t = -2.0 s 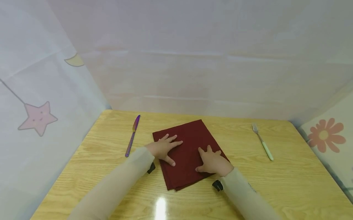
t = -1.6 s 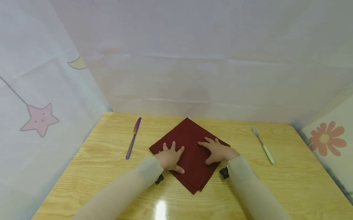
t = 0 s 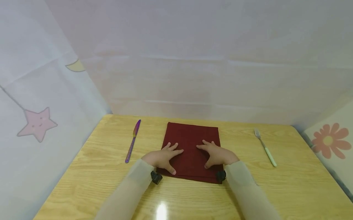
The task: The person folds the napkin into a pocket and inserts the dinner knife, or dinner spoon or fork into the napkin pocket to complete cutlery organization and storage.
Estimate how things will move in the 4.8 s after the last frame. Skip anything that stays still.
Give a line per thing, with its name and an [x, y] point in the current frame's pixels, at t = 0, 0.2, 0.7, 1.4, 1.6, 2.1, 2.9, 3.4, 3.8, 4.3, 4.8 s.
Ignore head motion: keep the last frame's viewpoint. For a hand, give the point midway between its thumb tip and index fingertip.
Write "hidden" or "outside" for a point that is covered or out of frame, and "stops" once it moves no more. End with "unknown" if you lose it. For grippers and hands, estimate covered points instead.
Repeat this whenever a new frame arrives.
left hand: [175, 161] [174, 160] [184, 153] [194, 172] [193, 175] [187, 169] [183, 146] [177, 139] [173, 137] [168, 136] [163, 133]
right hand: [196, 157] [196, 157] [198, 148] [215, 150] [215, 153] [213, 152] [213, 136] [209, 133] [206, 129] [202, 125] [198, 122]

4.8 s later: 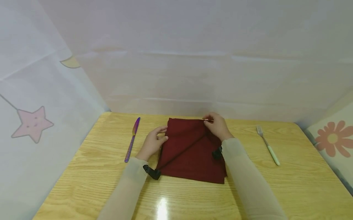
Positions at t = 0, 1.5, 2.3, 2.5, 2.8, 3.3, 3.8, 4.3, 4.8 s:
left hand: [164, 132] [183, 153] [161, 164] [155, 169] [155, 168] [157, 165] [156, 135] [162, 125] [164, 125]
right hand: [199, 120] [192, 141] [201, 133] [202, 132] [202, 134] [184, 153] [163, 166] [157, 172] [160, 174]

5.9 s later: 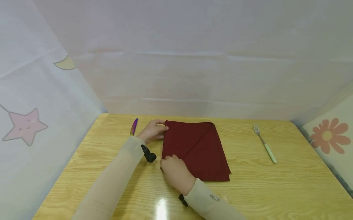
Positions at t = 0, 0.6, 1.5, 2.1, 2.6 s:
dark red cloth napkin: [194, 151] [194, 150] [194, 150] [173, 139] [169, 152]
left hand: [163, 126] [164, 126] [165, 126] [157, 104] [162, 100]
right hand: [160, 169] [157, 169] [164, 164] [167, 163] [183, 158]

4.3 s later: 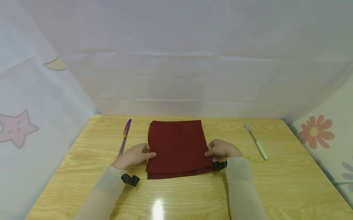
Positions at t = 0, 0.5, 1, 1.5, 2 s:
left hand: [148, 156] [150, 156] [154, 162] [162, 140] [167, 146]
right hand: [206, 154] [207, 155] [209, 153] [195, 147] [187, 155]

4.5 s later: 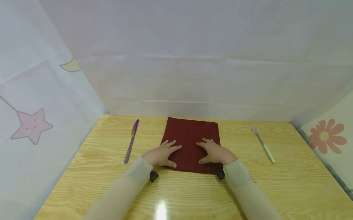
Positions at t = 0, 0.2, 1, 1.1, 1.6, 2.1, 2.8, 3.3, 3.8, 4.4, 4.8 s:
left hand: [175, 156] [175, 157] [158, 163] [156, 163] [157, 160] [160, 149] [161, 152] [157, 150] stops
right hand: [194, 153] [194, 152] [207, 162] [209, 164] [210, 163] [207, 166] [213, 156] [216, 154] [218, 152] [215, 152] [216, 150]

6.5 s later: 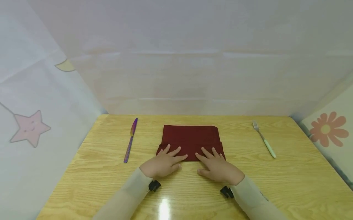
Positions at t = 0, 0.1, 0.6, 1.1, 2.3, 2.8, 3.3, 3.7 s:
left hand: [179, 161] [175, 156] [158, 137] [160, 136] [165, 137] [164, 146] [159, 142] [160, 143]

